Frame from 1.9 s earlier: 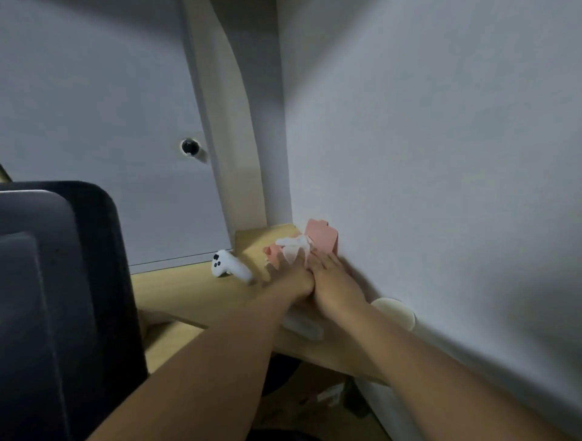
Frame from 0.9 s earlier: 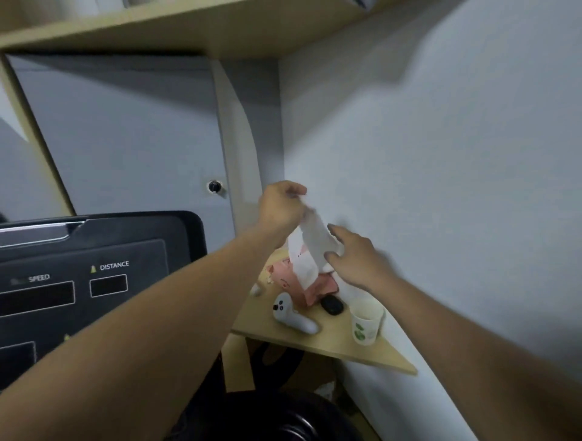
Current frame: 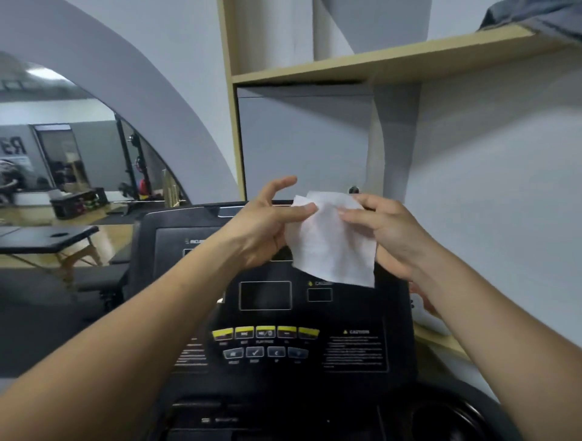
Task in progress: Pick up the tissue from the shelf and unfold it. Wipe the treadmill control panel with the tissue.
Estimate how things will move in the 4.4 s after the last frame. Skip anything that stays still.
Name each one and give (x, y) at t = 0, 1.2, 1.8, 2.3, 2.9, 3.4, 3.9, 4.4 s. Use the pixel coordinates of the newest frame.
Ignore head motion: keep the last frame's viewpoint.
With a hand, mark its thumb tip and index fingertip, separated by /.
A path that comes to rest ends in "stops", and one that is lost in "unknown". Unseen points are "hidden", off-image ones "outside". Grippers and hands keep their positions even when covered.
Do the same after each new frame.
white tissue: (333, 239) (178, 268) (202, 243) (178, 234) (181, 213) (173, 217) (204, 234) (230, 231)
left hand: (313, 209)/(303, 179) (172, 242)/(155, 249) (177, 227)/(192, 237) (150, 236)/(144, 224) (166, 245)/(163, 214) (163, 248)/(154, 216) (191, 268)/(184, 232) (221, 265)/(216, 230)
right hand: (339, 212)/(335, 202) (169, 273)/(179, 251) (166, 283)/(176, 279) (188, 227)/(182, 224) (167, 244)/(175, 215) (161, 247)/(164, 214) (189, 266)/(195, 235) (219, 262)/(225, 232)

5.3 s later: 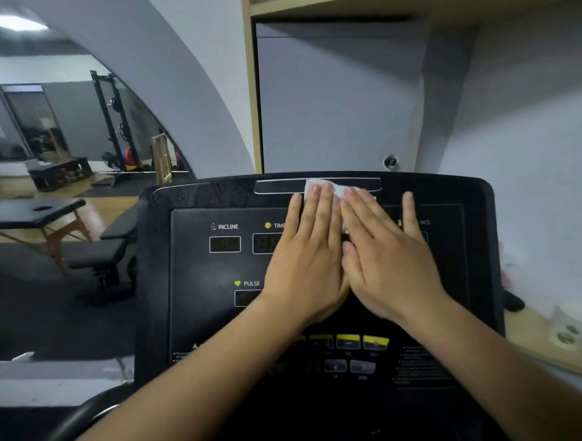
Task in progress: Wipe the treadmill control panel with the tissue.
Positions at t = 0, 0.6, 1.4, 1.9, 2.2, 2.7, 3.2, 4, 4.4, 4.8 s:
white tissue: (339, 194) (392, 174) (465, 181) (471, 195) (442, 221) (406, 199) (351, 213) (243, 210) (204, 210) (175, 207)
left hand: (347, 243)/(333, 194) (395, 208)/(384, 158) (473, 223)/(460, 169) (486, 240)/(464, 184) (454, 274)/(435, 216) (417, 252)/(403, 197) (358, 268)/(343, 216) (257, 261)/(239, 211) (221, 258)/(202, 209) (196, 250)/(170, 201)
right hand: (347, 240)/(345, 198) (396, 209)/(398, 169) (470, 211)/(468, 170) (476, 234)/(474, 188) (447, 262)/(447, 220) (412, 238)/(414, 195) (354, 255)/(359, 210) (253, 248)/(257, 202) (208, 247)/(213, 198) (188, 242)/(182, 197)

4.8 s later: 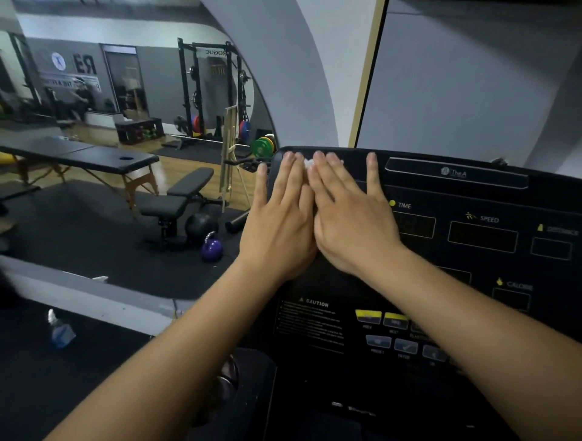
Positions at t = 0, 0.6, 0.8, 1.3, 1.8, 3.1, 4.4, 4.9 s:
white tissue: (308, 169) (287, 156) (291, 202) (291, 234) (297, 221) (376, 229) (466, 242) (496, 256)
left hand: (317, 213)/(304, 163) (298, 202)/(284, 154) (301, 255)/(280, 206) (301, 293)/(286, 241) (306, 281)/(288, 226) (382, 294)/(369, 237) (463, 305)/(456, 249) (494, 321)/(488, 262)
right hand: (316, 204)/(314, 161) (297, 195)/(296, 157) (298, 246)/(298, 211) (299, 284)/(295, 243) (306, 274)/(301, 229) (381, 290)/(376, 241) (466, 303)/(463, 253) (494, 319)/(493, 269)

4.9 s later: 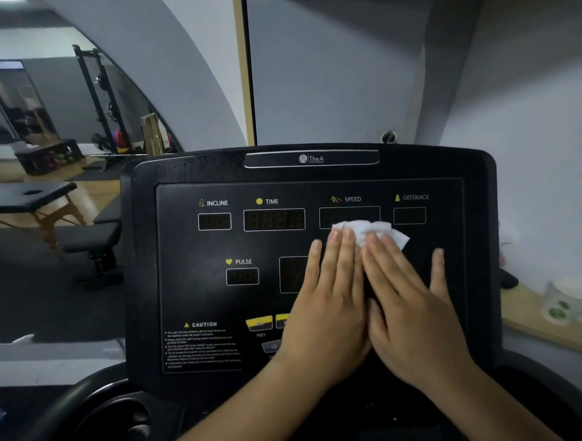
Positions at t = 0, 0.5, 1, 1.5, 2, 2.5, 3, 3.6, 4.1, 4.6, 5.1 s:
white tissue: (365, 234) (394, 227) (426, 211) (463, 199) (482, 206) (457, 214) (435, 236) (396, 253) (375, 226) (373, 223) (344, 240)
left hand: (372, 298)/(358, 241) (403, 289)/(387, 232) (432, 267)/(418, 211) (470, 255)/(454, 199) (493, 264)/(479, 208) (452, 275)/(447, 221) (427, 302)/(424, 248) (398, 321)/(388, 265) (384, 278)/(357, 231) (392, 283)/(368, 228) (353, 304)/(333, 251)
right hand: (372, 295)/(367, 246) (401, 283)/(396, 238) (432, 265)/(425, 222) (468, 255)/(459, 211) (489, 258)/(482, 215) (457, 267)/(453, 224) (434, 293)/(433, 247) (397, 305)/(392, 262) (392, 262)/(384, 226) (389, 273)/(375, 231) (360, 289)/(351, 246)

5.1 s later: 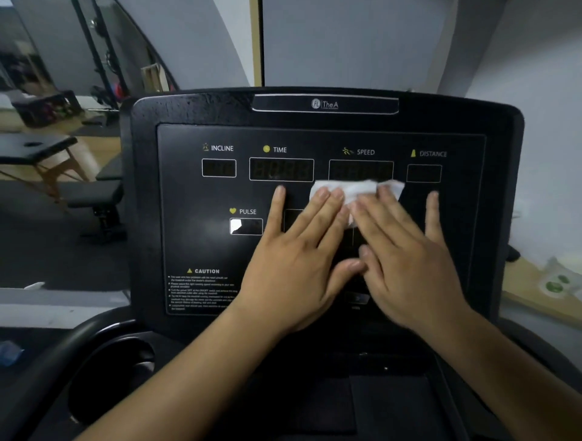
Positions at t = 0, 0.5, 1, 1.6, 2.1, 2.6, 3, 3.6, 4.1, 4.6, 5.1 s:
white tissue: (353, 195) (315, 205) (277, 206) (213, 169) (170, 171) (144, 187) (162, 205) (204, 235) (228, 226) (258, 195) (293, 184)
left hand: (358, 258)/(340, 206) (318, 265)/(303, 220) (274, 264)/(266, 215) (222, 220)/(204, 178) (182, 217)/(158, 177) (158, 239)/(133, 194) (173, 257)/(156, 215) (206, 285)/(193, 243) (230, 278)/(218, 237) (261, 251)/(247, 210) (295, 240)/(282, 196)
right hand: (364, 246)/(359, 203) (329, 256)/(324, 212) (293, 257)/(286, 212) (227, 221)/(225, 175) (189, 225)/(182, 176) (166, 248)/(152, 197) (185, 266)/(175, 217) (221, 292)/(209, 249) (242, 280)/(236, 236) (271, 260)/(265, 212) (302, 252)/(299, 201)

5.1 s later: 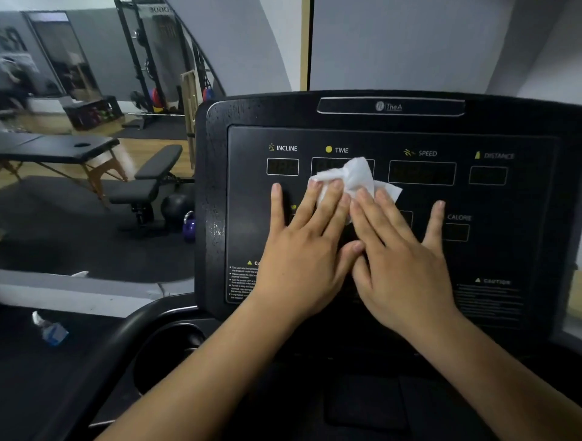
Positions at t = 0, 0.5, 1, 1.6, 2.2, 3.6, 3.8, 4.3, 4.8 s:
white tissue: (353, 183) (400, 196) (449, 216) (521, 226) (577, 199) (449, 250) (436, 243) (408, 249) (359, 257)
left hand: (354, 237)/(339, 195) (398, 260)/(386, 215) (445, 283)/(431, 232) (515, 289)/(505, 235) (566, 265)/(569, 209) (429, 302)/(422, 263) (413, 262)/(415, 254) (381, 278)/(389, 256) (339, 291)/(344, 259)
right hand: (359, 250)/(357, 200) (399, 271)/(402, 219) (444, 288)/(448, 237) (507, 296)/(511, 247) (548, 273)/(563, 220) (438, 310)/(449, 267) (421, 299)/(423, 259) (406, 300)/(410, 258) (357, 311)/(361, 266)

